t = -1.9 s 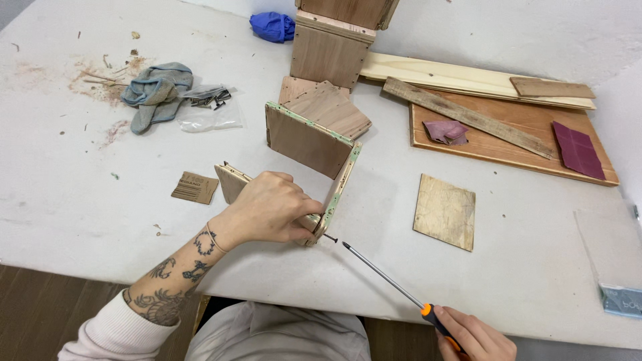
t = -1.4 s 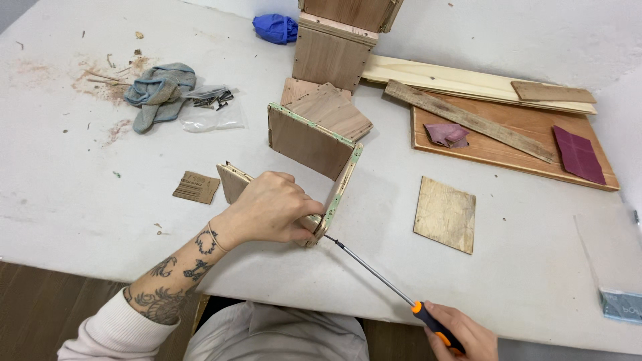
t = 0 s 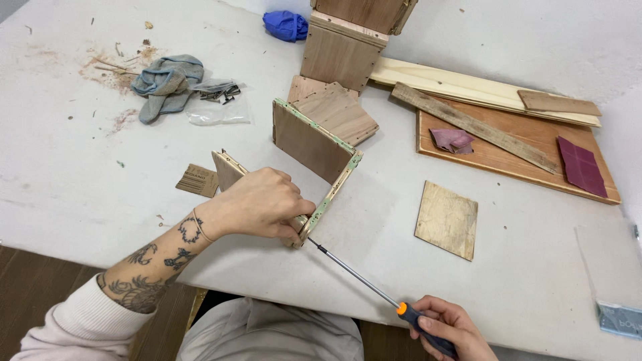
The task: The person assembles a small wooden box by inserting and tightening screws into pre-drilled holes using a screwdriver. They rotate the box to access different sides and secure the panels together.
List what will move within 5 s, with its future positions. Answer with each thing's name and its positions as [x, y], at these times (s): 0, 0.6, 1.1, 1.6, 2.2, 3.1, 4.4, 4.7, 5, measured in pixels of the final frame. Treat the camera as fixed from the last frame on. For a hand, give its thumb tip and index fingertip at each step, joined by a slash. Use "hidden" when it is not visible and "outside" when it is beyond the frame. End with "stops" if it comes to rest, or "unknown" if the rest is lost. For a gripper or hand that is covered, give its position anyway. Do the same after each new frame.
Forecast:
right hand: [419, 318]/[408, 317] [414, 326]/[422, 310] [418, 340]/[428, 324] [417, 332]/[414, 323] [410, 319]/[421, 304] [406, 317]/[420, 305] [403, 320]/[417, 311] [403, 317]/[415, 311] [398, 323]/[406, 311]

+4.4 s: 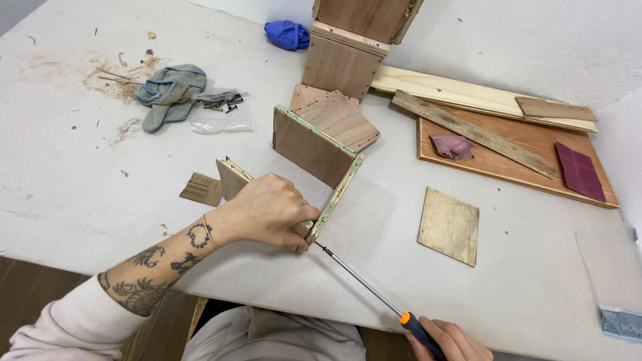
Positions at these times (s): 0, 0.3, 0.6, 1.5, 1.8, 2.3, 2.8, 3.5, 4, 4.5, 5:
screwdriver with black and orange handle: [391, 306] [390, 307] [389, 306] [395, 295] [394, 306] [405, 296] [394, 310] [401, 305] [397, 306] [410, 297] [397, 311]
right hand: [408, 327]/[422, 317] [408, 324]/[420, 317] [404, 330]/[411, 318] [411, 315]/[415, 301] [438, 333]/[405, 324] [468, 315]/[427, 300] [413, 345]/[408, 326] [425, 329]/[423, 311] [429, 328]/[426, 328] [429, 311]/[439, 300] [421, 328]/[414, 328]

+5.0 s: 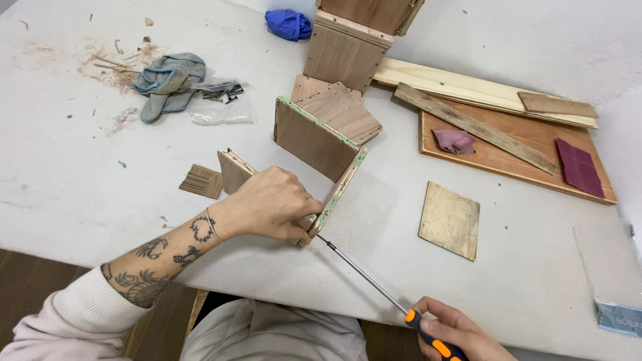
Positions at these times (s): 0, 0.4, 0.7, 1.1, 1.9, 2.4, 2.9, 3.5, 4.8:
screwdriver with black and orange handle: [397, 305] [408, 290] [391, 301] [393, 297] [396, 292] [400, 292] [395, 298] [390, 295] [389, 297]
left hand: [306, 244]/[297, 213] [306, 242]/[297, 213] [305, 242]/[299, 212] [308, 245]/[297, 213] [315, 238]/[298, 211] [253, 163]/[241, 137] [236, 149]/[225, 165] [234, 151]/[225, 165] [227, 146]/[226, 166]
right hand: [421, 321]/[414, 321] [425, 308]/[436, 292] [415, 320]/[402, 326] [428, 333]/[419, 309] [423, 328]/[434, 309] [422, 311]/[431, 299] [414, 315]/[425, 306] [419, 323]/[413, 308] [411, 338]/[425, 317]

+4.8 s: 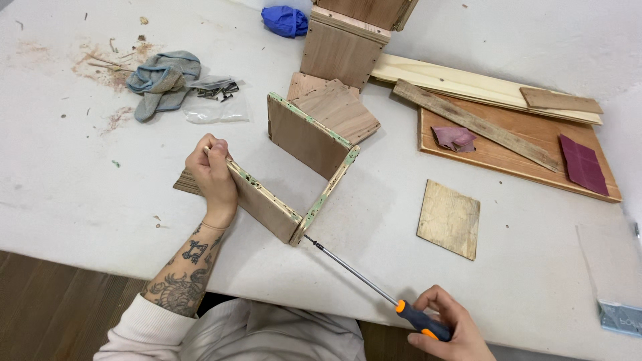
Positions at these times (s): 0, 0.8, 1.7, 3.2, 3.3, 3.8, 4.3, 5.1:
left hand: [219, 145]/[219, 165] [223, 147]/[220, 166] [265, 175]/[264, 164] [308, 215]/[303, 215] [309, 215]/[302, 214] [309, 216]/[303, 214] [325, 244]/[336, 219] [318, 227]/[314, 238]
right hand: [408, 338]/[422, 317] [413, 332]/[420, 316] [406, 336]/[413, 321] [403, 341]/[396, 311] [399, 334]/[399, 304] [412, 316]/[379, 333] [416, 312]/[422, 292] [420, 318]/[413, 294]

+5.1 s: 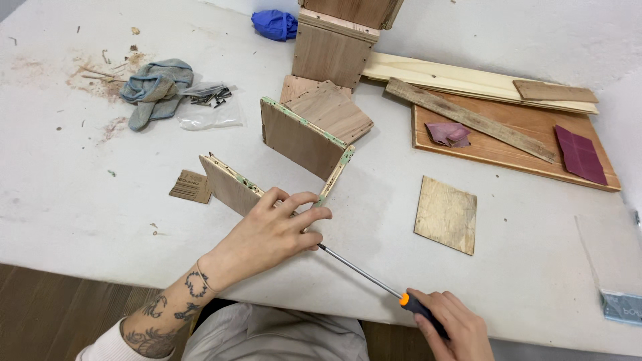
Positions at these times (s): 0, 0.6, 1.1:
left hand: [311, 228]/[308, 239] [320, 232]/[308, 241] [324, 240]/[306, 240]

